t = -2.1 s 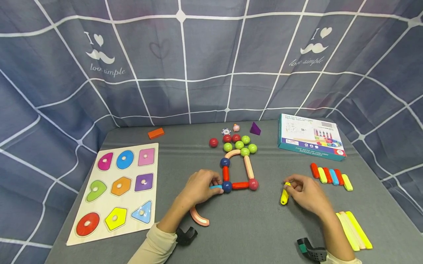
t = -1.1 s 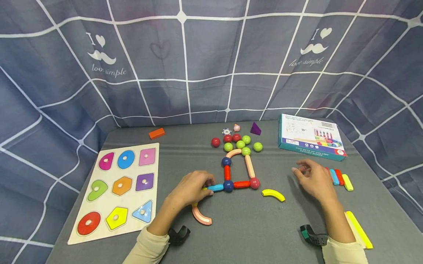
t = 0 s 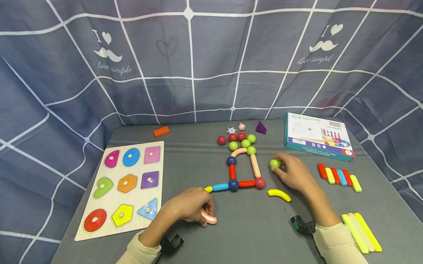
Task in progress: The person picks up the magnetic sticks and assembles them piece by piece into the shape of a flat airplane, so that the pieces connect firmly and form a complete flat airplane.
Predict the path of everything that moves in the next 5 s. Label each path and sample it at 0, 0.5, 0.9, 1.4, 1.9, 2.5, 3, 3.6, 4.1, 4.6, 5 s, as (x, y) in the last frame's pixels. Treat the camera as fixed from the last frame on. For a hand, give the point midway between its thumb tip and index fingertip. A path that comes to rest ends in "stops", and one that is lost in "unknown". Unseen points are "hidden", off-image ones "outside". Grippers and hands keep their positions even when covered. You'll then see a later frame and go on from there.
green magnetic ball: (275, 164) (264, 210) (265, 206) stops
short red magnetic stick: (323, 171) (323, 171) (318, 170) (312, 169) (240, 214) (228, 218) (230, 219) (226, 220) stops
green magnetic ball: (251, 139) (251, 139) (251, 139) (251, 139) (251, 139) (251, 139) (251, 139) (251, 139) (251, 139) (252, 139) (261, 146)
left hand: (206, 225) (207, 225) (207, 225) (208, 225) (207, 225) (208, 225) (208, 225) (213, 226) (216, 226) stops
right hand: (272, 166) (261, 213) (302, 176) (312, 174) (241, 219) (226, 224) (229, 224) (227, 225) (252, 162) (254, 140) (257, 148)

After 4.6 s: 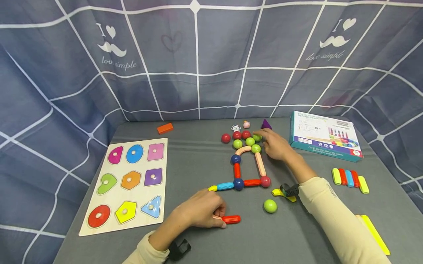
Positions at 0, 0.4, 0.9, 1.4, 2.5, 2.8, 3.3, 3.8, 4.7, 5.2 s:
green magnetic ball: (270, 206) (270, 206) hidden hidden (295, 184) stops
green magnetic ball: (257, 137) (267, 145) (249, 207) (244, 216) stops
short lime magnetic stick: (336, 176) (336, 176) (336, 176) (336, 176) (336, 176) (336, 176) (336, 175) (310, 175) (258, 217) (257, 216)
left hand: (220, 226) (222, 225) (222, 224) (222, 224) (224, 225) (227, 224) (231, 224) stops
right hand: (259, 139) (263, 146) (246, 211) (243, 220) (292, 186) (296, 183) (337, 180) (312, 184) (259, 222) (285, 190)

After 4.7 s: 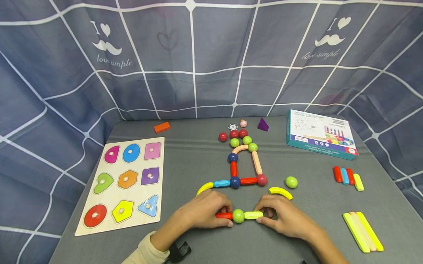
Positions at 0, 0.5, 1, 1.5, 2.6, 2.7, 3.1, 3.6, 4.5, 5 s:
short red magnetic stick: (338, 175) (338, 175) (338, 173) (327, 172) (247, 224) (246, 225) (241, 232) (240, 232) stops
left hand: (228, 222) (229, 223) (229, 223) (228, 222) (231, 216) (230, 216) (228, 219) (228, 220) (237, 218) (239, 219)
right hand: (255, 220) (282, 188) (339, 177) (330, 181) (252, 237) (250, 239) (243, 237) (242, 232) (255, 216) (289, 179)

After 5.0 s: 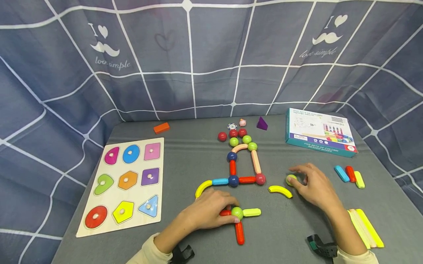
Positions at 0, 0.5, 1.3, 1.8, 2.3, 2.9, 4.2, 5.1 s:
green magnetic ball: (291, 180) (288, 187) (267, 213) stops
green magnetic ball: (247, 139) (247, 139) (247, 139) (247, 139) (247, 139) (250, 156) (238, 248) (238, 248)
right hand: (289, 177) (285, 190) (265, 216) (264, 169) (247, 138) (247, 158) (253, 217) (283, 198)

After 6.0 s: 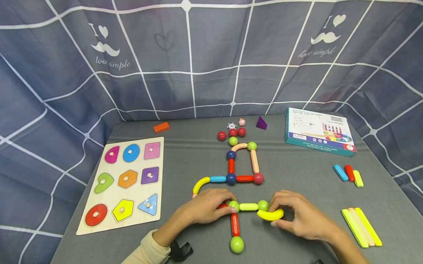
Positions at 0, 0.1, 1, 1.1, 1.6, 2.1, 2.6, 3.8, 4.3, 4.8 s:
yellow curved magnetic stick: (270, 216) (266, 227) (253, 257) (252, 257) (252, 257) (251, 257) (249, 259) (241, 258) stops
left hand: (236, 211) (236, 211) (235, 210) (235, 211) (240, 222) (237, 239) (234, 247) (233, 246) (234, 249) (234, 252)
right hand: (271, 223) (266, 234) outside outside (248, 263) (247, 263) (247, 263) (249, 156) (229, 142) (235, 144)

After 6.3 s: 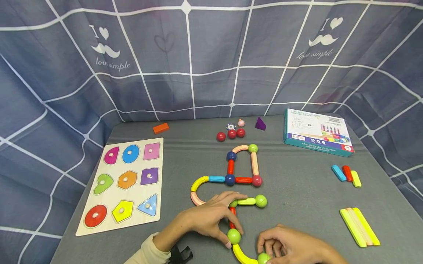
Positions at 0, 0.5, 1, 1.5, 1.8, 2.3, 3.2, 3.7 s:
long yellow magnetic stick: (367, 226) (367, 227) (368, 227) (366, 224) (356, 204) (277, 227) (268, 226) (264, 225)
left hand: (236, 245) (236, 245) (236, 245) (236, 244) (243, 230) (246, 206) (249, 253) (245, 263)
right hand: (264, 262) (315, 207) (364, 209) (364, 212) (355, 195) (272, 216) (264, 216) (262, 217)

